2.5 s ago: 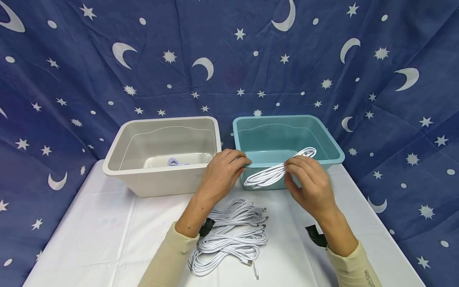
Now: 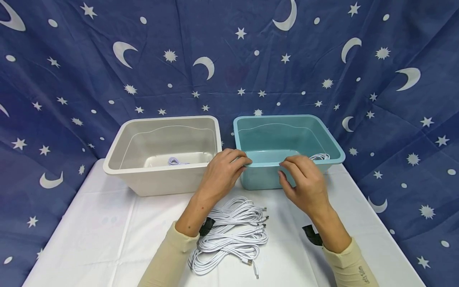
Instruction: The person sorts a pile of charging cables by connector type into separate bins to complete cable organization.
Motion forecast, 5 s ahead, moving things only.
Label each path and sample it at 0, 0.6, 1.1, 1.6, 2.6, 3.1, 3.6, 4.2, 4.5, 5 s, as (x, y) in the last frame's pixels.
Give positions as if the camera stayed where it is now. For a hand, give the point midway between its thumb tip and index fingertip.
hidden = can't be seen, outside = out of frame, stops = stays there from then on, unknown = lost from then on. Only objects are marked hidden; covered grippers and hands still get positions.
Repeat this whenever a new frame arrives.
coiled white charging cable: (238, 214) (238, 214) (238, 214) (238, 214) (233, 216) (234, 215) (239, 212) (249, 203) (256, 194) (267, 183)
right hand: (280, 168) (258, 182) (245, 196) (235, 211) (234, 219) (235, 220) (242, 214) (251, 198) (257, 192) (267, 184)

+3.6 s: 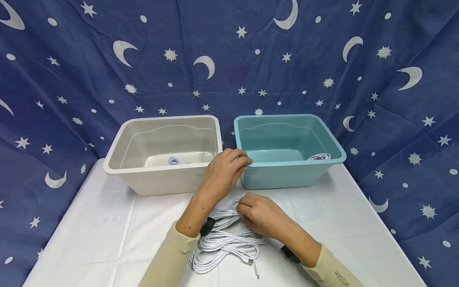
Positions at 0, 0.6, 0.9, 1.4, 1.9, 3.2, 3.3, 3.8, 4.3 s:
coiled white charging cable: (240, 212) (249, 203) (257, 194) (267, 183) (279, 170) (282, 160) stops
right hand: (242, 213) (252, 198) (258, 192) (268, 184) (282, 167) (296, 156) (294, 157) (274, 169) (257, 182)

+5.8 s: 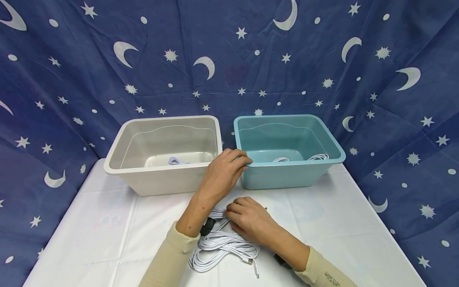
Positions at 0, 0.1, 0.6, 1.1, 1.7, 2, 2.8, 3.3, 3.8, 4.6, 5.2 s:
coiled white charging cable: (229, 215) (230, 216) (231, 219) (232, 220) (235, 216) (239, 212) (252, 199) (267, 185) (278, 170) (288, 157) (260, 161)
right hand: (228, 219) (228, 219) (231, 217) (231, 218) (235, 216) (239, 210) (255, 196) (268, 182) (280, 167) (290, 154) (281, 160)

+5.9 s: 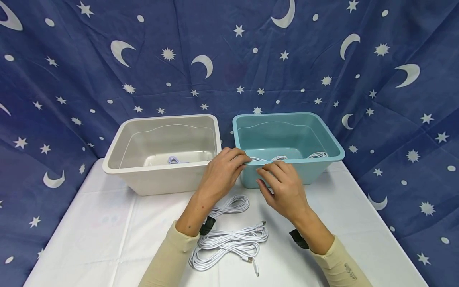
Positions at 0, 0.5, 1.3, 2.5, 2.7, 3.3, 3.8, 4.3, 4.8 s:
coiled white charging cable: (226, 207) (226, 207) (226, 207) (226, 213) (227, 213) (242, 206) (254, 199) (262, 192) (271, 179)
right hand: (257, 176) (243, 187) (222, 207) (232, 213) (233, 213) (245, 206) (252, 198) (261, 193) (270, 179)

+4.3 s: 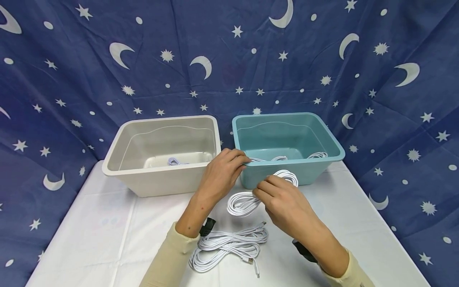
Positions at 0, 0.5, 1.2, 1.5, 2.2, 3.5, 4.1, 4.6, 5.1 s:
coiled white charging cable: (261, 193) (269, 179) (283, 159) (287, 155) (283, 157) hidden hidden hidden hidden
right hand: (260, 194) (269, 180) (284, 160) (289, 156) (287, 157) (259, 179) (244, 195) (235, 215) (230, 232)

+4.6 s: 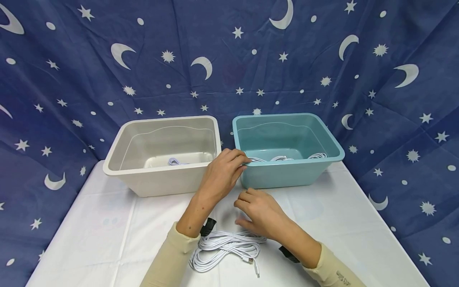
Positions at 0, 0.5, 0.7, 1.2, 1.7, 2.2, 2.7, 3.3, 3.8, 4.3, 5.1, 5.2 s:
coiled white charging cable: (234, 237) (234, 237) (234, 237) (233, 237) (233, 236) (235, 232) (244, 221) (255, 208) (263, 196) (269, 181) (284, 161) (285, 159)
right hand: (235, 214) (230, 231) (229, 236) (231, 239) (232, 238) (235, 234) (241, 223) (251, 212) (254, 199) (263, 184) (280, 161) (282, 160)

